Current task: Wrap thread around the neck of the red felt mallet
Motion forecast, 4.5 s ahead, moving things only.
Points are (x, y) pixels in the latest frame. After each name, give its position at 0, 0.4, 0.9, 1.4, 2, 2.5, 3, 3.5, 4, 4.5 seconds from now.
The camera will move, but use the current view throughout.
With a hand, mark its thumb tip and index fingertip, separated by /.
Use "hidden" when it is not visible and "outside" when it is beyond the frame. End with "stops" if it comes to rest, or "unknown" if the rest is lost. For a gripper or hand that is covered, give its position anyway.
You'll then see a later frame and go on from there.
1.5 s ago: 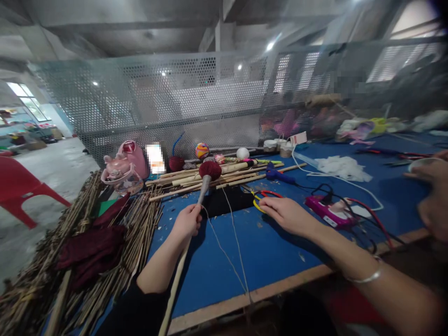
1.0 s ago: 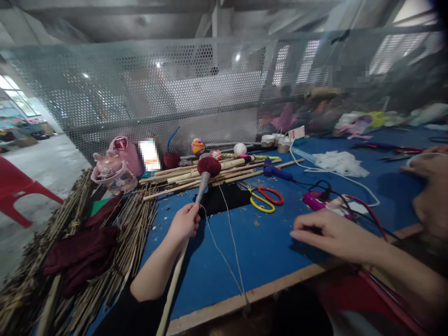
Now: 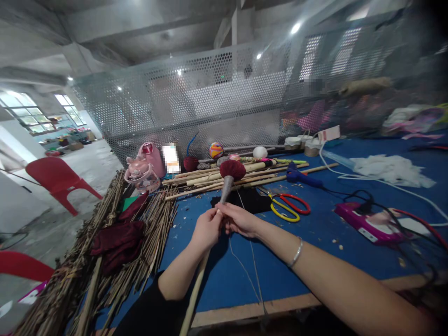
red felt mallet with bamboo handle: (219, 210) (212, 211) (219, 211) (226, 210) (229, 209) (228, 212) stops
thin grey thread: (242, 263) (252, 256) (254, 258) (256, 262) stops
left hand: (224, 209)/(226, 217) (219, 207)/(216, 211) (223, 206)/(226, 216) (228, 209)/(229, 218) (235, 214)/(229, 220) (239, 218)/(230, 223) (237, 218)/(227, 225) (236, 217)/(227, 226) (235, 221)/(224, 224) (236, 222)/(229, 224)
right hand: (217, 203)/(218, 211) (221, 209)/(227, 215) (224, 207)/(227, 212) (226, 206)/(224, 209) (227, 208)/(230, 212) (225, 209)/(228, 213) (224, 210)/(226, 213) (224, 208)/(227, 212) (222, 211)/(225, 213) (225, 212)/(226, 213)

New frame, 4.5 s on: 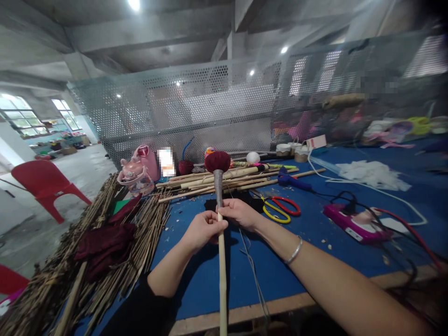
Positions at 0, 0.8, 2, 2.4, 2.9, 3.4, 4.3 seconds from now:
red felt mallet with bamboo handle: (220, 215) (222, 217) (226, 212) (225, 211) (229, 208) (227, 210) (224, 213)
left hand: (228, 221)/(221, 224) (227, 226)/(228, 225) (223, 220)/(222, 219) (238, 237)/(238, 224) (254, 261)/(250, 258) (222, 213)/(225, 217) (228, 214)/(230, 222)
right hand: (217, 211)/(218, 214) (219, 211)/(216, 213) (228, 196)/(233, 201) (224, 202)/(228, 207) (228, 199)/(232, 204) (224, 202)/(229, 206) (221, 208)/(224, 213)

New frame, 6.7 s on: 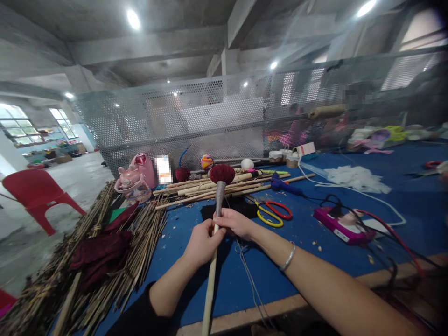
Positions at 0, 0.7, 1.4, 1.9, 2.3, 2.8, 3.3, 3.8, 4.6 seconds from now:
left hand: (223, 229)/(221, 233) (222, 222)/(220, 237) (222, 221)/(223, 231) (220, 219)/(224, 229) (221, 217)/(223, 229) (223, 221)/(216, 227) (223, 224)/(215, 232) (225, 226)/(216, 236) (223, 222)/(227, 231)

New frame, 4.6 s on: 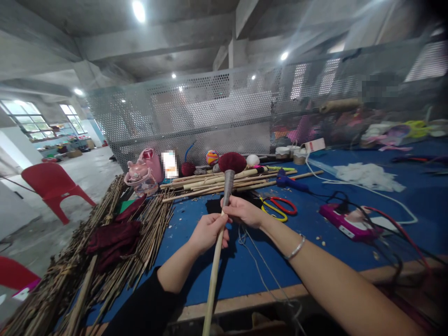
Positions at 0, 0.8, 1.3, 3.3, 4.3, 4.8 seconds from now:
red felt mallet with bamboo handle: (223, 216) (218, 220) (215, 219) (214, 222) (211, 223) (215, 217)
thin grey thread: (257, 257) (258, 262) (258, 264) (255, 263) (253, 266) (253, 262)
left hand: (228, 214)/(232, 223) (209, 185)/(214, 192) (231, 184)/(223, 188) unknown
right hand: (222, 208)/(224, 207) (213, 215)/(217, 215) (210, 220)/(218, 218) (209, 222)/(215, 220) (208, 222)/(211, 220) (212, 213)/(215, 213)

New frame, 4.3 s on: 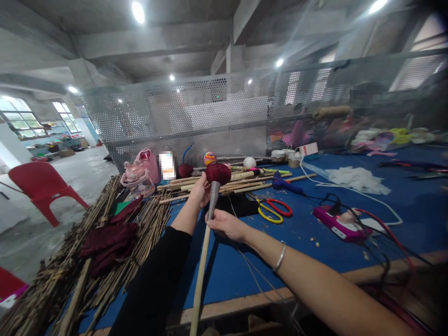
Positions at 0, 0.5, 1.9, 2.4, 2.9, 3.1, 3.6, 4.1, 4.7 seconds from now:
red felt mallet with bamboo handle: (209, 224) (213, 219) (194, 210) (180, 212) (187, 216) (188, 215) (188, 215) (198, 215) (206, 216)
thin grey thread: (251, 267) (250, 263) (244, 255) (229, 257) (229, 262) (231, 263) (226, 266) (226, 262) (235, 267)
left hand: (205, 171)/(215, 173) (219, 212)/(212, 221) (202, 194)/(203, 200) (187, 190)/(189, 195) (194, 195)/(195, 201) (195, 196)/(197, 201) (195, 197)/(196, 203) (205, 200)/(207, 206) (211, 206)/(215, 211)
right hand: (206, 223)/(209, 221) (210, 214)/(213, 215) (217, 216)/(221, 221) unknown

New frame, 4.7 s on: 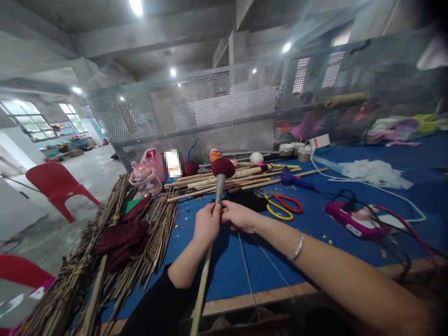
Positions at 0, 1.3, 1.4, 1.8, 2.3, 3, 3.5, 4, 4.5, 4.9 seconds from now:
red felt mallet with bamboo handle: (215, 216) (226, 206) (229, 207) (231, 204) (229, 208) stops
thin grey thread: (246, 266) (252, 242) (255, 241) (254, 242) (253, 245) (252, 239) (253, 238) (253, 241) stops
left hand: (220, 206)/(224, 210) (224, 202)/(224, 204) (232, 208)/(227, 214) (229, 205)/(236, 216) (228, 204)/(232, 217) (234, 211)/(228, 219) (233, 211)/(227, 215) (232, 210)/(228, 214) (230, 208)/(230, 214) (231, 208)/(231, 217)
right hand: (223, 222)/(216, 211) (227, 202)/(224, 205) (228, 199)/(227, 203) (231, 198)/(228, 203) (228, 203)/(224, 208) (226, 203)/(227, 209) (227, 204)/(227, 210) (226, 204)/(226, 210) stops

